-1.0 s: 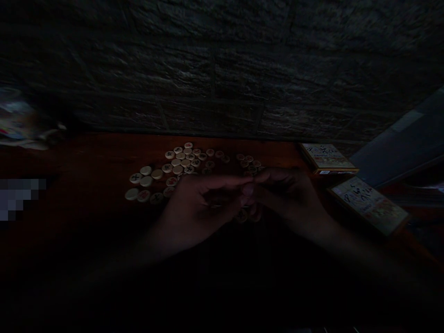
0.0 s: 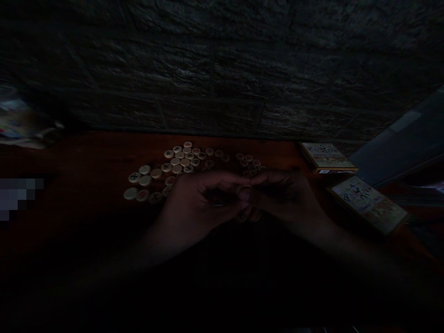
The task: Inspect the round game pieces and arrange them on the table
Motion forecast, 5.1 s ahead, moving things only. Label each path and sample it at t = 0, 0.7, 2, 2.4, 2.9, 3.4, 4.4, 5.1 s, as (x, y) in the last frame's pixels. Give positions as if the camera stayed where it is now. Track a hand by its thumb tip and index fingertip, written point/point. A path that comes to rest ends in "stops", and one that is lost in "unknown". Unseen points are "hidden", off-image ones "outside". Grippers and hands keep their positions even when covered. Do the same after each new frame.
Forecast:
left hand: (251, 203)/(256, 184) (250, 192)/(257, 172) (245, 190)/(251, 170) (246, 197)/(251, 172) (252, 190)/(246, 177) (254, 199)/(245, 172) (252, 195)/(252, 191) (255, 201)/(250, 194)
right hand: (240, 200)/(241, 193) (247, 195)/(238, 180) (246, 183)/(242, 187) (243, 191)/(238, 185) (244, 202)/(246, 181) (244, 204)/(242, 180) (246, 208)/(243, 183) (247, 208)/(241, 184)

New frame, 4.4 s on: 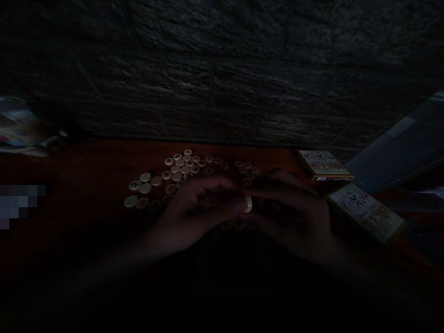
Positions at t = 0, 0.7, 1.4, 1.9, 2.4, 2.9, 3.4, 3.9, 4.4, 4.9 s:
round wooden Chinese chess piece with red character: (248, 203) (248, 203) (246, 201) (247, 201) (248, 201) (247, 202) (244, 194) (244, 194) (244, 199) (245, 195)
left hand: (250, 204)/(250, 200) (253, 210)/(248, 203) (253, 206)/(253, 200) (253, 210)/(255, 199) (251, 209)/(254, 196) (253, 211)/(251, 199) (246, 199)/(243, 187) (243, 199)/(241, 187) (246, 199)/(240, 183) (250, 205)/(248, 187)
right hand: (244, 217)/(241, 193) (245, 217)/(239, 194) (248, 213)/(241, 195) (247, 215)/(243, 195) (246, 215)/(244, 193) (246, 213)/(247, 197) (248, 208)/(249, 194) (247, 204)/(248, 194) (247, 202)/(248, 197) (244, 198)/(246, 195)

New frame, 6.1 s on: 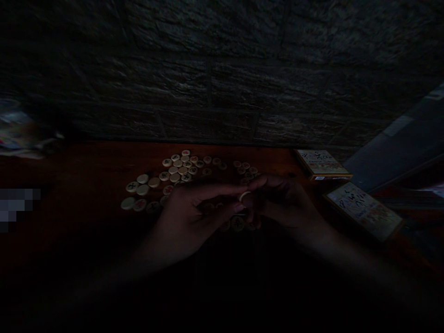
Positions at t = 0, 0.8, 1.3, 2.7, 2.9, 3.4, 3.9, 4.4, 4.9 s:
round wooden Chinese chess piece with red character: (245, 198) (242, 196) (242, 195) (239, 191) (240, 192) (241, 197) (242, 199) stops
left hand: (242, 206)/(250, 189) (242, 201)/(248, 187) (242, 202)/(246, 186) (242, 192)/(245, 179) (242, 194)/(248, 185) (243, 196)/(249, 182) (249, 203)/(253, 194) (249, 209)/(253, 198) (249, 212)/(253, 197)
right hand: (243, 203)/(245, 195) (246, 196)/(243, 191) (248, 196)/(243, 189) (245, 197)/(242, 191) (243, 204)/(240, 186) (240, 214)/(238, 190) (243, 213)/(242, 194) stops

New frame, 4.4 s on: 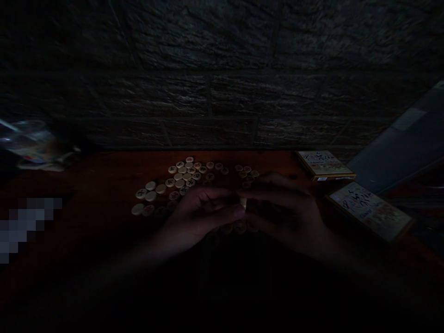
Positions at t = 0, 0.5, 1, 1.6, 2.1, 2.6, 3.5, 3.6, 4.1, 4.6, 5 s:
left hand: (248, 212)/(252, 201) (249, 214)/(252, 200) (250, 217)/(251, 202) (251, 218)/(252, 203) (251, 221)/(251, 203) (250, 221)/(250, 200) (251, 222)/(251, 204) (251, 221)/(251, 202) (252, 224)/(253, 202) (253, 224)/(254, 205) (252, 228)/(250, 206)

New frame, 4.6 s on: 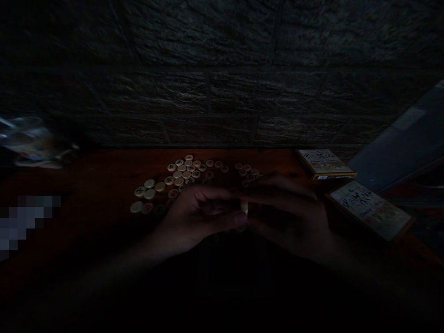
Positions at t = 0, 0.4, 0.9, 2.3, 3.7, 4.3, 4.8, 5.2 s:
round wooden Chinese chess piece with red character: (244, 207) (244, 209) (244, 209) (243, 208) (244, 196) (242, 199) (245, 204) (248, 203)
left hand: (252, 221)/(254, 203) (251, 226)/(249, 204) (250, 224)/(250, 202) (246, 223)/(247, 187) (242, 201)/(247, 186) (240, 195)/(245, 189) (247, 215)/(250, 195) (246, 213)/(254, 195)
right hand: (244, 221)/(237, 200) (244, 221)/(236, 199) (244, 221)/(237, 200) (243, 224)/(241, 203) (248, 196)/(238, 205) (245, 202)/(239, 208) (242, 203)/(242, 211) (240, 215)/(240, 206)

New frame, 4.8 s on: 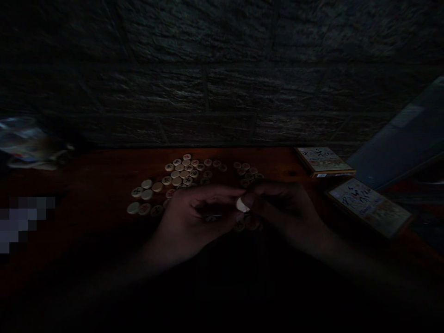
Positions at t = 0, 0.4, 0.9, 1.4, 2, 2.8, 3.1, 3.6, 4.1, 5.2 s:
left hand: (245, 215)/(248, 194) (244, 212)/(253, 194) (242, 205)/(246, 184) (240, 213)/(253, 190) (238, 210)/(249, 189) (237, 211)/(250, 192) (236, 208)/(249, 189) (238, 210)/(248, 190) (235, 209)/(247, 193) (237, 211)/(245, 198)
right hand: (240, 203)/(240, 210) (238, 215)/(238, 205) (238, 218)/(236, 197) (239, 211)/(237, 201) (243, 203)/(234, 197) (237, 215)/(232, 199) (238, 215)/(232, 198) (239, 214)/(231, 193) (242, 218)/(233, 198) (239, 211)/(234, 197)

